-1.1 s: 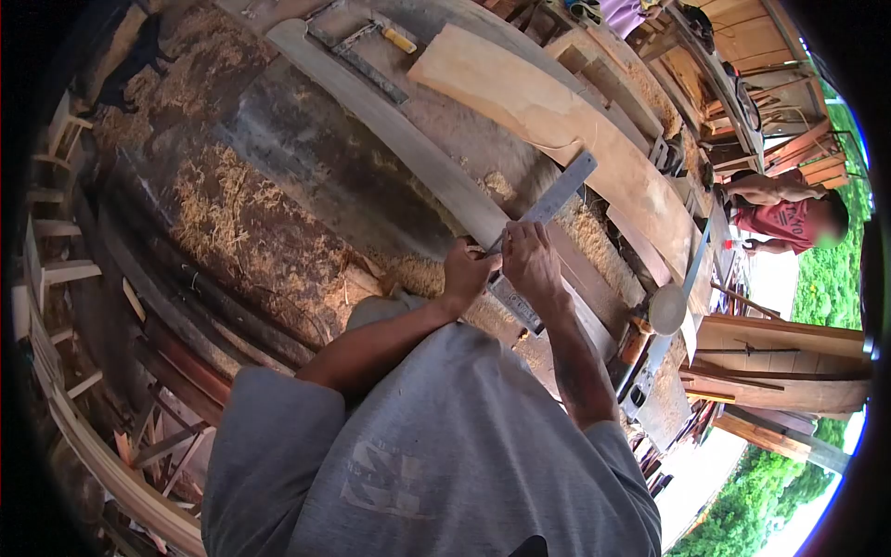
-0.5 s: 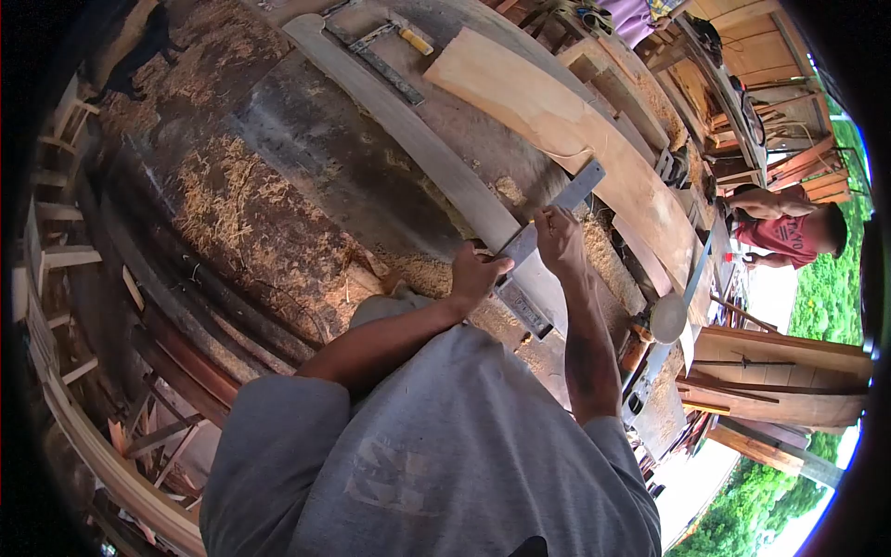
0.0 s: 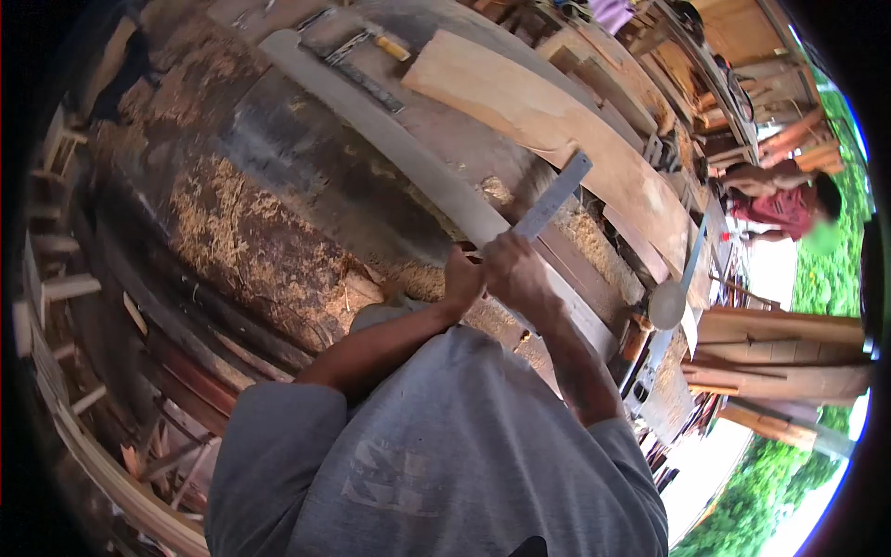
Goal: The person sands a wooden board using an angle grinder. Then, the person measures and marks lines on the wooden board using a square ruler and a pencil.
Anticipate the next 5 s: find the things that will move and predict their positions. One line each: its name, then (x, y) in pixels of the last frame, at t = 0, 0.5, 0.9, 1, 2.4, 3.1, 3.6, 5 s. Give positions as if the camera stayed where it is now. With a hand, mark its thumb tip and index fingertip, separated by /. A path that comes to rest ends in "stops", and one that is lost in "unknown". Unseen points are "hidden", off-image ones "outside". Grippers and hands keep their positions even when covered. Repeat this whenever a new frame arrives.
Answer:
metal square ruler with black handle: (535, 220) (519, 250) (471, 243) (458, 240) (245, 123) (292, 83) (284, 74) (291, 64)
yellow pencil: hidden (629, 355) (579, 407) (566, 407) hidden (316, 165) hidden (268, 42)
left hand: (499, 256)/(481, 250) (478, 313)/(467, 288) (403, 298)/(391, 261) (395, 316)/(389, 275) (221, 77)/(221, 74) (258, 50)/(263, 46) stops
right hand: (486, 264)/(489, 260) (629, 364)/(633, 350) (551, 391)/(563, 380) (526, 395)/(546, 382) (246, 192)/(240, 206) (311, 142)/(297, 167) (323, 131)/(347, 117) (261, 41)/(266, 41)

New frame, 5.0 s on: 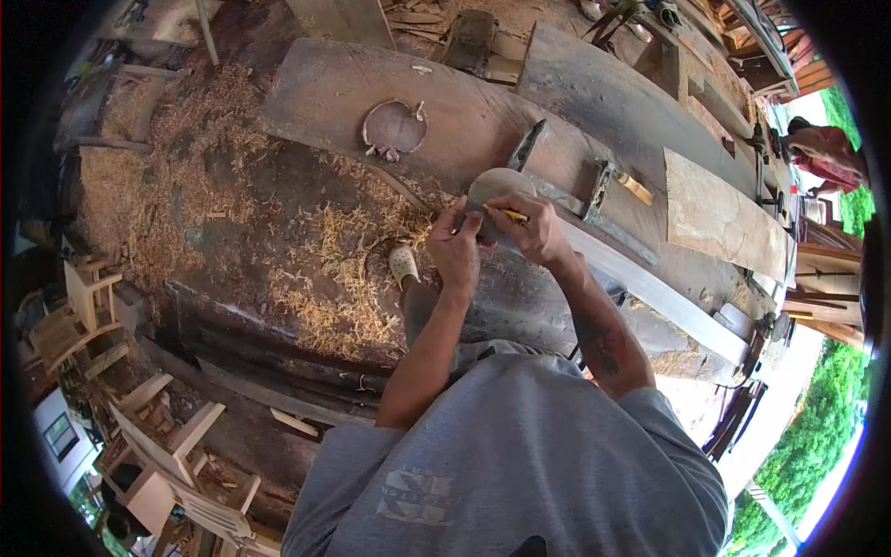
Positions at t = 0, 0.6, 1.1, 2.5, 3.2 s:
metal square ruler with black handle: (579, 260) (532, 248) (602, 315) (515, 173) (511, 178)
yellow pencil: (511, 214) (557, 209) hidden (584, 221) (585, 222)
left hand: (477, 213)/(469, 199) (479, 213)/(465, 200) (549, 258)/(539, 221) (514, 218)/(511, 219) (510, 219)/(500, 212)
right hand: (497, 214)/(496, 206) (537, 193)/(529, 186) (583, 364)/(591, 351) (572, 234)/(571, 225) (569, 236)/(570, 226)

